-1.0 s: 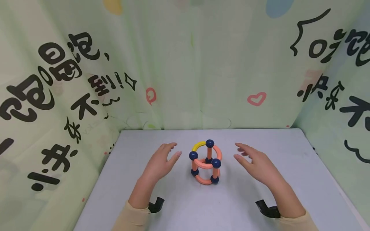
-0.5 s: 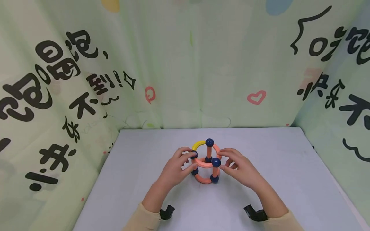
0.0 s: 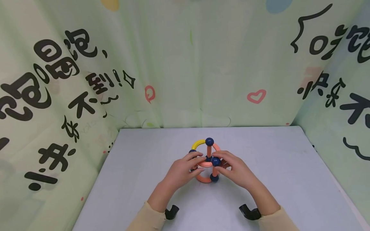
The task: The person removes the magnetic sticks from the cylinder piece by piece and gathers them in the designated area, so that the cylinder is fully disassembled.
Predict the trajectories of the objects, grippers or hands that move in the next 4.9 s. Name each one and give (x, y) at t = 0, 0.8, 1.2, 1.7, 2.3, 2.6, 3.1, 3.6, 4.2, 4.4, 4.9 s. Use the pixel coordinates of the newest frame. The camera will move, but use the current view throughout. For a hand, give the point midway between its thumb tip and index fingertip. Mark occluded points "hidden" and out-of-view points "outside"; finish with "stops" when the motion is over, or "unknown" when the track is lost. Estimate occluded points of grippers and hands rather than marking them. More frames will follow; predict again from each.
curved pink magnetic stick: (217, 148) (217, 148) (217, 148) (217, 148) (217, 148) (217, 148) (218, 149) (218, 150) (218, 151) (218, 151) (221, 155)
left hand: (209, 163) (209, 164) (208, 165) (207, 165) (206, 166) (208, 163) (220, 159) stops
right hand: (218, 161) (217, 162) (218, 160) (218, 160) (218, 160) (219, 160) (225, 157) (226, 149) (213, 153) (215, 154) (219, 156)

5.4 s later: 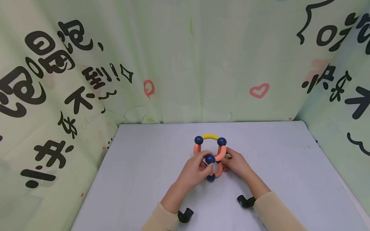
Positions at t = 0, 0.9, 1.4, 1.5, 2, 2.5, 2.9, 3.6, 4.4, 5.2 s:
right hand: (222, 154) (232, 145) (215, 159) (215, 159) (215, 159) (215, 159) (216, 159) (218, 157) (218, 156) (220, 159)

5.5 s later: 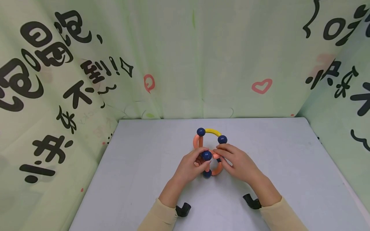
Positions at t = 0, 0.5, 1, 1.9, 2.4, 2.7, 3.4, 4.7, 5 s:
dark blue magnetic ball: (207, 155) (207, 156) (207, 156) (209, 156) (208, 155) (208, 155) (193, 146) (184, 151) (185, 152)
left hand: (214, 156) (214, 156) (214, 156) (216, 156) (216, 156) (215, 154) (201, 145) (192, 149) (192, 150)
right hand: (221, 154) (221, 155) (223, 152) (224, 137) stops

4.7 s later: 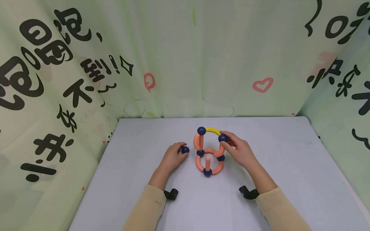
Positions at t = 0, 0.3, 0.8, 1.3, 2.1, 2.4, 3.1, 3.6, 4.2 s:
straight pink magnetic stick: (208, 164) (208, 164) (208, 164) (208, 164) (208, 164) (208, 164) (208, 164) (207, 163) (192, 148)
left hand: (192, 148) (192, 148) (193, 149) (191, 147) (214, 164) (215, 168) (214, 169) (213, 168) (200, 153)

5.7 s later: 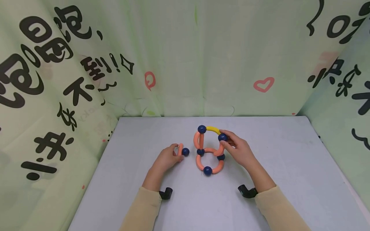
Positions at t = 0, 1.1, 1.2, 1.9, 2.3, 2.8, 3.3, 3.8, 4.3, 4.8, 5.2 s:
curved pink magnetic stick: (220, 151) (220, 151) (220, 151) (219, 151) (218, 152) (215, 152) (213, 152) (207, 150) stops
left hand: (186, 150) (215, 169) (215, 169) (211, 167) (209, 166) (206, 163) (206, 163) (207, 159) (218, 147) stops

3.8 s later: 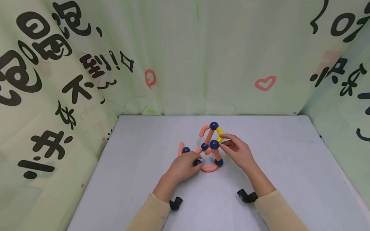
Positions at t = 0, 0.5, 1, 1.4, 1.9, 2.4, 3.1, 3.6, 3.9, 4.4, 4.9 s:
curved pink magnetic stick: (208, 150) (211, 150) (211, 150) (210, 149) (210, 150) (210, 149) (190, 140) (171, 146) (170, 151) stops
left hand: (208, 159) (219, 147) (220, 147) (219, 148) (219, 150) (218, 149) (196, 136) (179, 141) (177, 146) stops

